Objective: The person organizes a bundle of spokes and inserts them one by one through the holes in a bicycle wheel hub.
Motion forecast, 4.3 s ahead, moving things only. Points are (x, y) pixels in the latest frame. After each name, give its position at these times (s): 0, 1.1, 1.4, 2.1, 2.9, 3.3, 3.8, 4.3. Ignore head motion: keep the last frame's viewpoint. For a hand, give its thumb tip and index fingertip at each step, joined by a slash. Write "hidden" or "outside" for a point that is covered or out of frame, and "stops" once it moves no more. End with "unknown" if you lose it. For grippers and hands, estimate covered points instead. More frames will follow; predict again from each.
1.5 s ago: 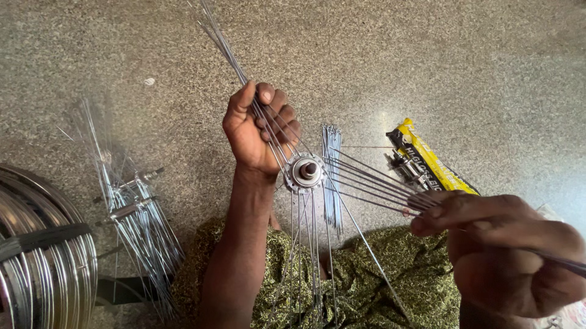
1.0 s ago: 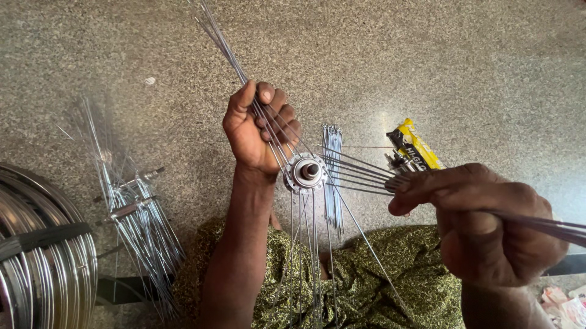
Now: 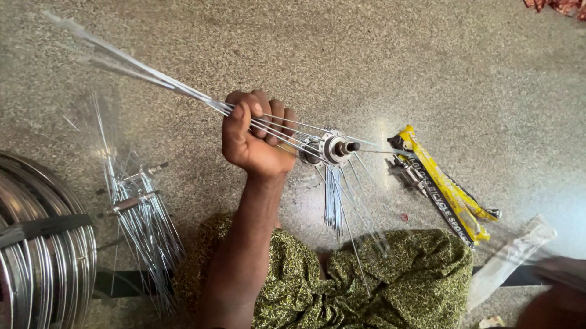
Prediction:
handful of steel spokes: (540, 263) (458, 190) (458, 182) (453, 156) (452, 149) (442, 154) (510, 241) (482, 249)
left hand: (239, 106)/(255, 118) (258, 121)/(268, 127) (253, 120)/(265, 125) (255, 127)/(264, 130) (254, 129)/(264, 130) (263, 132)/(274, 131) (241, 118)/(256, 122) (246, 122)/(260, 125)
right hand: (521, 197)/(497, 191) (511, 194)/(477, 190) (504, 184)/(471, 177) (505, 141)/(473, 155) (499, 137)/(470, 145) (417, 150)/(413, 150) (539, 253)/(518, 239) (521, 266)/(493, 257)

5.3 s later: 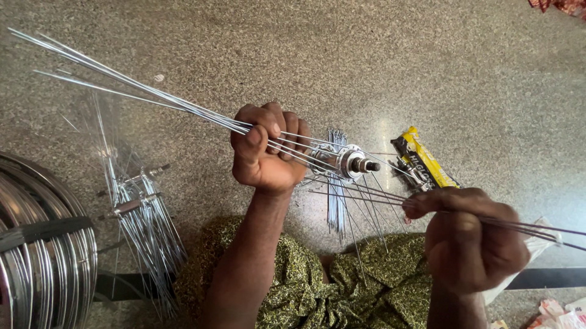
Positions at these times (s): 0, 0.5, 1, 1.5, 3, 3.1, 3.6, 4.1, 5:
silver wheel hub with spokes: (339, 161) (336, 176) (350, 185) (348, 183) (346, 177) (347, 177) (342, 170) (338, 172) (331, 172)
handful of steel spokes: (458, 213) (476, 246) (490, 272) (493, 255) (490, 234) (491, 238) (486, 235) hidden hidden
left hand: (256, 133)/(272, 136) (277, 144)/(287, 143) (300, 157)/(306, 156) (303, 156)/(309, 154) (293, 146)/(302, 145) (292, 146)/(303, 146) (285, 141)/(295, 140) (278, 140)/(289, 140) (277, 152)/(281, 149)
right hand: (472, 211)/(458, 196) (404, 275)/(395, 263) (546, 272)/(499, 245) (555, 277)/(498, 262) (519, 250)/(517, 224) (517, 254)/(519, 226) (487, 235)/(477, 217) (406, 220)/(427, 180) (333, 191)/(345, 178)

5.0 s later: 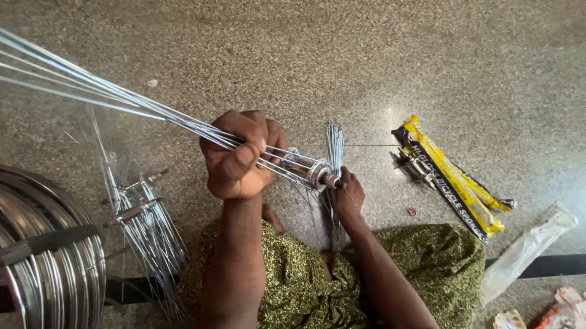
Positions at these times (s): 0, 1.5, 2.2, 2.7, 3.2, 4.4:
silver wheel hub with spokes: (307, 169) (309, 163) (320, 180) (329, 197) (318, 183) (324, 173)
handful of steel spokes: (336, 174) (311, 159) (558, 242) (450, 271) (407, 187) (461, 202)
left hand: (249, 154)/(255, 150) (288, 135)/(282, 143) (247, 125)/(261, 136) (255, 146)/(273, 154) (272, 85)/(288, 118) (265, 83)/(286, 113)
right hand: (332, 184)/(343, 171) (332, 169)/(331, 161) outside/(568, 243) (470, 274)/(446, 258) (403, 185)/(395, 178) (490, 205)/(459, 195)

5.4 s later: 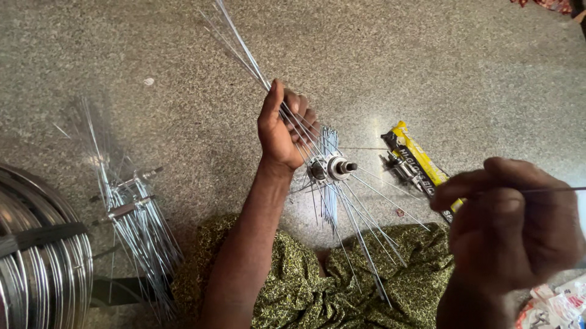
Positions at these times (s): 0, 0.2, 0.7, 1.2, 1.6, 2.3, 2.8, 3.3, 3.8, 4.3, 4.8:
silver wheel hub with spokes: (328, 168) (330, 170) (332, 172) (305, 168) (283, 165) (288, 159) (316, 170) (320, 173) (318, 166) (319, 162) (319, 161)
handful of steel spokes: (494, 192) (459, 180) (444, 152) hidden hidden hidden hidden hidden hidden hidden hidden
handful of steel spokes: hidden hidden hidden hidden (327, 183) (400, 180) (477, 220) (433, 219) (394, 210) (475, 256) (449, 229)
left hand: (274, 82)/(291, 112) (275, 84)/(292, 114) (276, 83)/(293, 114) (228, 88)/(253, 116) (180, 124)/(217, 138) (194, 96)/(225, 116) (249, 104)/(273, 124) (259, 102)/(281, 125) (250, 90)/(272, 114) (251, 85)/(273, 111) (251, 84)/(273, 111)
right hand: (511, 190)/(494, 166) (493, 177)/(475, 157) (396, 172)/(395, 151) (421, 160)/(408, 162) (330, 188)/(336, 180) (409, 166)/(397, 166) (479, 224)/(476, 201) (431, 218)/(415, 198) (384, 197)/(378, 181) (499, 269)/(479, 254) (462, 232)/(437, 217)

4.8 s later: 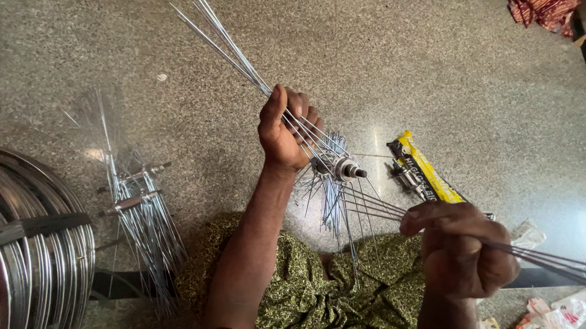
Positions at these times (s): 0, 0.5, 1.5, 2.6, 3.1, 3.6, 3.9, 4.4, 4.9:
silver wheel hub with spokes: (335, 166) (336, 167) (339, 172) (338, 168) (341, 168) (341, 169) (343, 179) (351, 193) (408, 265)
handful of steel spokes: (462, 236) (459, 227) (474, 219) (465, 229) (462, 199) hidden hidden hidden hidden
left hand: (275, 89)/(294, 115) (277, 90)/(295, 117) (284, 94)/(301, 123) (284, 93)/(303, 120) (295, 98)/(307, 125) (299, 95)/(309, 113) (306, 98)/(316, 115) (340, 116)/(345, 125) (496, 223)/(492, 220)
right hand: (475, 239)/(450, 224) (458, 225)/(436, 212) (499, 229)/(478, 209) (477, 235)/(464, 217) (417, 184)/(412, 177) (484, 252)/(478, 264) (412, 162)/(400, 158) (361, 196)/(360, 197) (398, 196)/(375, 165)

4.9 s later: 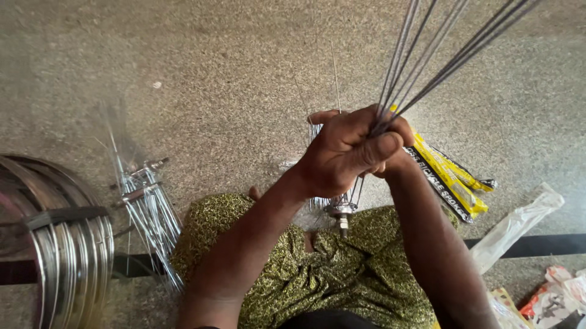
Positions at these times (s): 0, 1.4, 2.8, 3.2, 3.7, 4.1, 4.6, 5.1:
silver wheel hub with spokes: (342, 199) (357, 197) (324, 194) (334, 209) (354, 244) (378, 201) (365, 216) (369, 217)
left hand: (385, 141)/(402, 145) (365, 154)/(376, 151) (330, 142)/(319, 133) (331, 145)/(329, 139) (418, 140)/(388, 116) (352, 169)/(328, 175) (337, 124)/(343, 128) (316, 96)/(317, 118)
right hand: (335, 144)/(320, 122) (392, 124)/(385, 111) (371, 234)/(358, 220) (430, 219)/(396, 240) (355, 208)/(349, 163) (463, 153)/(438, 155) (446, 165)/(414, 172) (429, 166)/(410, 170)

